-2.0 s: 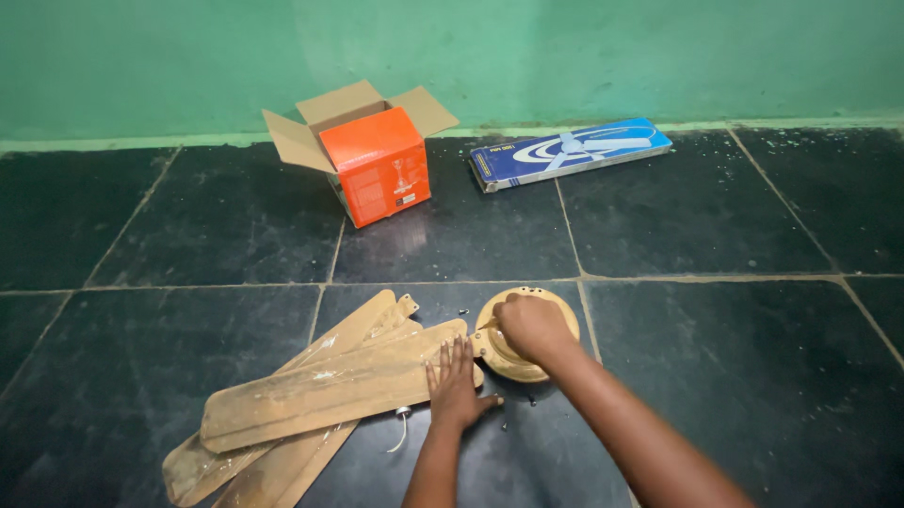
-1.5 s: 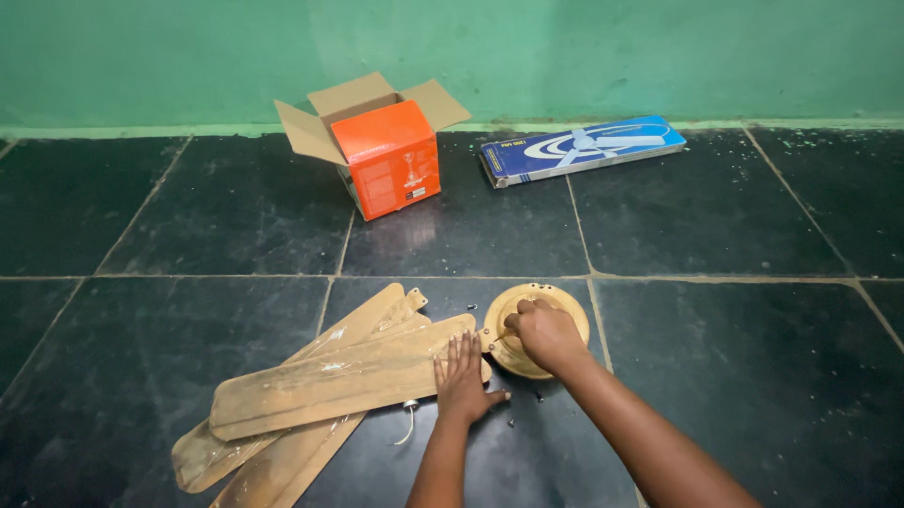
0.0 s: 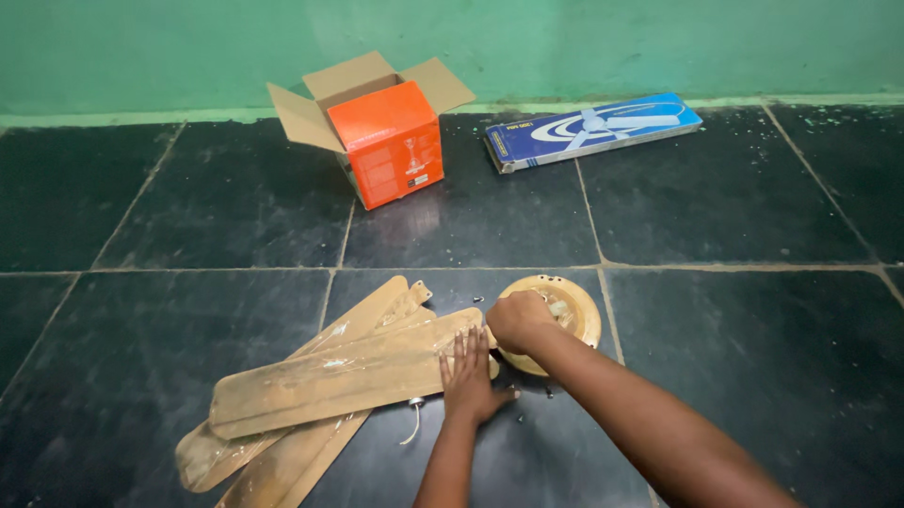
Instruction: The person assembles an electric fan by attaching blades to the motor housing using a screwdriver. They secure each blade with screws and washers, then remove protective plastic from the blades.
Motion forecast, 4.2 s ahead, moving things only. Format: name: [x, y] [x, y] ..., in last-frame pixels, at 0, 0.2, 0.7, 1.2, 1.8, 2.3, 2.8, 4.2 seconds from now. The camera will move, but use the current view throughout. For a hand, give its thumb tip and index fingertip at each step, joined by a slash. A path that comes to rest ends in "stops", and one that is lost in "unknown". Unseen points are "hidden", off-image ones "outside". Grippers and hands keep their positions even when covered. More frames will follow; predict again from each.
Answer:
yellow-handled screwdriver: hidden hidden hidden hidden hidden [543, 330] hidden [612, 431]
left hand: [518, 395]/[479, 328] [520, 396]/[480, 327] [522, 396]/[480, 327] [522, 398]/[478, 328] [517, 394]/[480, 326] [532, 363]/[502, 309] [572, 358]/[563, 287] [559, 469]/[499, 395]
right hand: [506, 330]/[508, 329] [503, 329]/[504, 328] [507, 326]/[511, 326] [513, 332]/[515, 327] [540, 345]/[547, 345] [557, 339]/[551, 328] [595, 324]/[590, 322] [636, 436]/[631, 408]

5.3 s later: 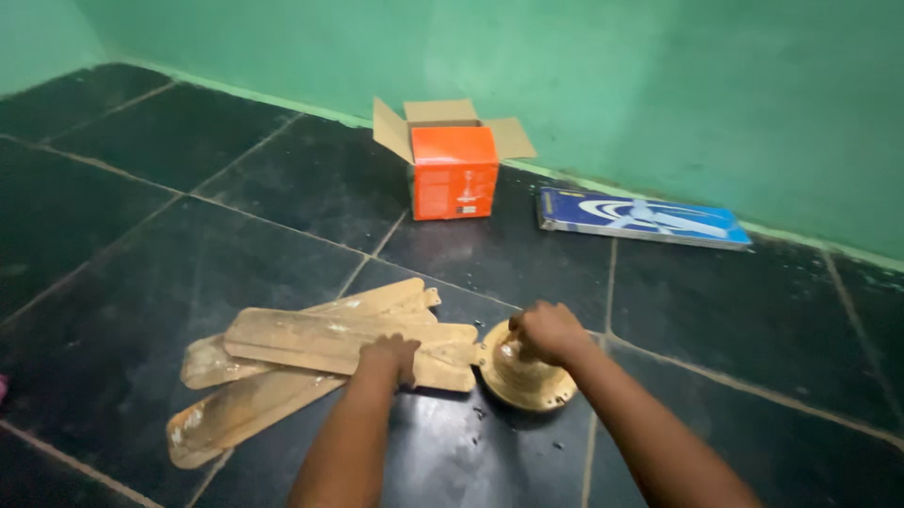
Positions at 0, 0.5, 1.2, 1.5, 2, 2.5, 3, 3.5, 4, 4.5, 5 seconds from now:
yellow-handled screwdriver: [508, 340] [495, 348] [493, 346] [490, 346] [486, 347] [482, 350] hidden hidden hidden [602, 394] [614, 468]
left hand: [408, 387]/[416, 344] [418, 405]/[446, 351] [441, 386]/[458, 352] [444, 388]/[454, 356] [442, 391]/[454, 346] [441, 395]/[453, 348] [441, 395]/[452, 350] [438, 391]/[449, 354] [440, 390]/[452, 351] [477, 403]/[482, 383] [520, 444]/[514, 434]
right hand: [524, 355]/[515, 334] [507, 342]/[501, 335] [504, 337]/[503, 336] [503, 336]/[502, 336] [494, 343]/[488, 344] [492, 350]/[490, 353] [485, 348]/[494, 354] [483, 353]/[497, 347] [486, 352]/[500, 349] [616, 412]/[609, 398] [631, 492]/[623, 470]

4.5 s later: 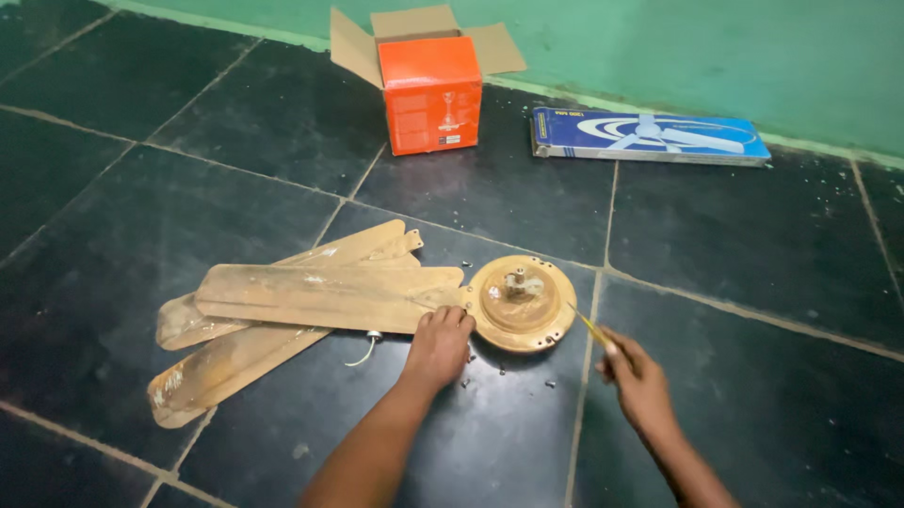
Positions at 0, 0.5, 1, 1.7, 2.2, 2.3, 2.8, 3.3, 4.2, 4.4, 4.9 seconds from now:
yellow-handled screwdriver: [596, 332] [610, 403] [595, 395] [593, 400] [604, 388] [616, 386] [627, 390] [598, 304] [571, 295] [584, 296] [584, 304]
small dark screw: [549, 384] [549, 384] [549, 384] [550, 380] [551, 359] [552, 354] [554, 324] [563, 329] [539, 310] [549, 309] [559, 323]
left hand: [464, 347]/[468, 327] [509, 386]/[503, 376] [543, 391]/[534, 375] [548, 381]/[546, 381] [573, 387]/[571, 382] [565, 373]/[564, 368] [544, 322]/[547, 313] [548, 327]/[554, 319] [530, 308]/[536, 299] [535, 306]/[550, 298] [556, 327]/[563, 310]
right hand: [611, 350]/[604, 335] [626, 425]/[619, 404] [611, 415]/[601, 396] [610, 415]/[599, 395] [622, 409]/[608, 387] [632, 407]/[613, 385] [639, 404]/[613, 381] [574, 315]/[562, 316] [552, 309]/[546, 301] [561, 314]/[553, 305] [565, 320]/[556, 312]

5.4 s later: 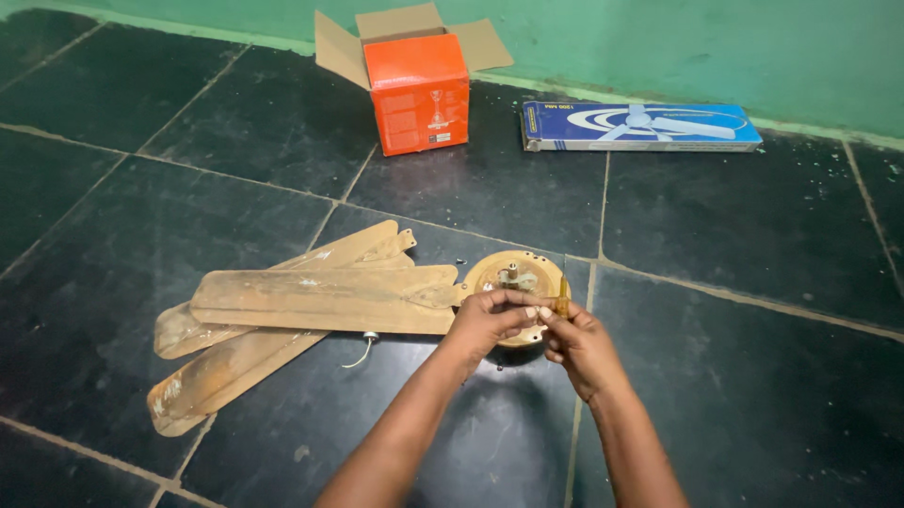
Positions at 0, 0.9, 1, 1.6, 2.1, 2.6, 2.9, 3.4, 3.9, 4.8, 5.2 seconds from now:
yellow-handled screwdriver: [564, 295] [499, 264] [496, 268] [569, 300] [594, 323] [651, 368] [622, 411] [630, 404] [622, 407] [618, 410] [615, 410]
round tan fan motor housing: [514, 294] [506, 301] [502, 303] [553, 336] [582, 354] [590, 353] [585, 353] stops
tan fan blade: [325, 301] [321, 295] [316, 293] [382, 259] [442, 243] stops
left hand: [533, 314]/[537, 304] [436, 287]/[436, 277] [440, 284]/[441, 274] [464, 291]/[466, 278] [482, 304]/[483, 292] [531, 348]/[533, 340] [558, 395]/[561, 387] [561, 405]/[561, 399] [565, 401]/[566, 397] [553, 403]/[552, 398] [569, 406]/[563, 399]
right hand: [546, 312]/[540, 308] [514, 281]/[515, 269] [512, 285]/[514, 272] [574, 324]/[581, 312] [600, 342]/[606, 321] [633, 371]/[637, 354] [608, 414]/[610, 397] [617, 409]/[616, 402] [611, 412]/[608, 402] stops

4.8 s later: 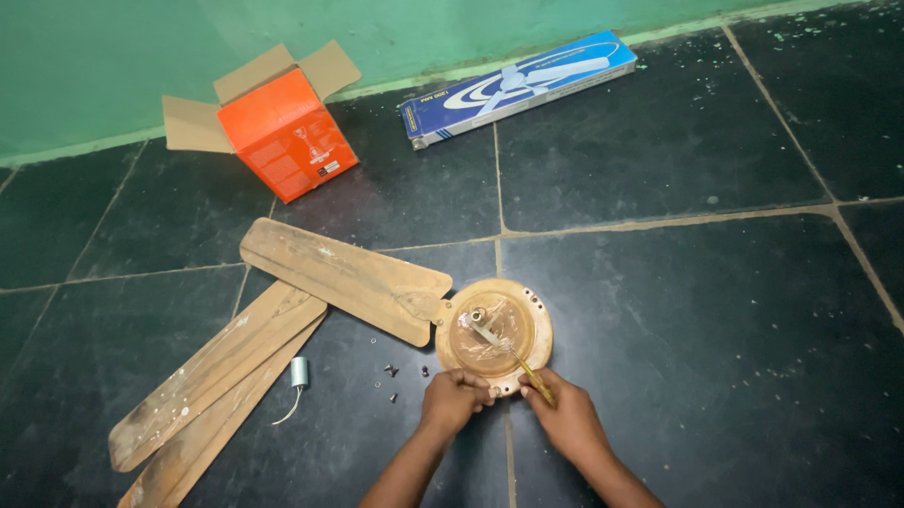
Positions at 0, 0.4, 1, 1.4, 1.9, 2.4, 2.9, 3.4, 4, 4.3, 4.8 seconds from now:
yellow-handled screwdriver: [537, 382] [535, 384] [531, 383] [530, 380] [536, 380] [534, 376] [519, 383] [513, 387] [507, 382] [491, 374] [487, 356]
left hand: [484, 393]/[484, 388] [492, 393]/[488, 388] [485, 385]/[483, 377] [491, 398]/[486, 387] [491, 397]/[489, 386] [485, 401]/[482, 381] [486, 405]/[484, 382] [486, 408]/[484, 384] [467, 383]/[465, 360] [472, 380]/[469, 355] [484, 363]/[472, 352]
right hand: [526, 390]/[526, 378] [525, 392]/[526, 379] [523, 392]/[528, 374] [530, 391]/[535, 369] [535, 390]/[537, 373] [530, 386]/[539, 361] [514, 394]/[521, 368] [512, 396]/[516, 368] [500, 392]/[506, 365] [481, 385]/[497, 367] [489, 370]/[491, 343]

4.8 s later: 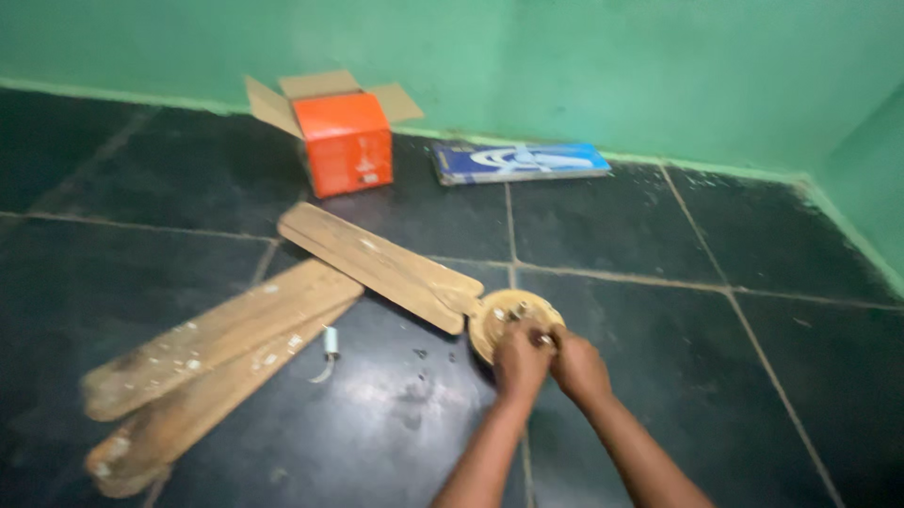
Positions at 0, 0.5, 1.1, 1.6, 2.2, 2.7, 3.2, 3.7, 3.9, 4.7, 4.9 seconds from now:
left hand: [548, 340]/[540, 330] [547, 336]/[536, 320] [500, 370]/[494, 358] [532, 360]/[527, 339] [541, 356]/[537, 321] [544, 358]/[539, 335] [543, 355]/[538, 339] [542, 356]/[537, 323] [543, 360]/[538, 333] [546, 362]/[537, 347] [544, 360]/[539, 346]
right hand: [545, 349]/[547, 329] [552, 343]/[547, 318] [542, 350]/[550, 331] [538, 341]/[557, 350] [545, 342]/[546, 335] [544, 346]/[555, 340] [548, 343]/[554, 330] [558, 345]/[554, 337] [549, 348]/[556, 339] [542, 339]/[557, 331] [552, 354]/[545, 341]

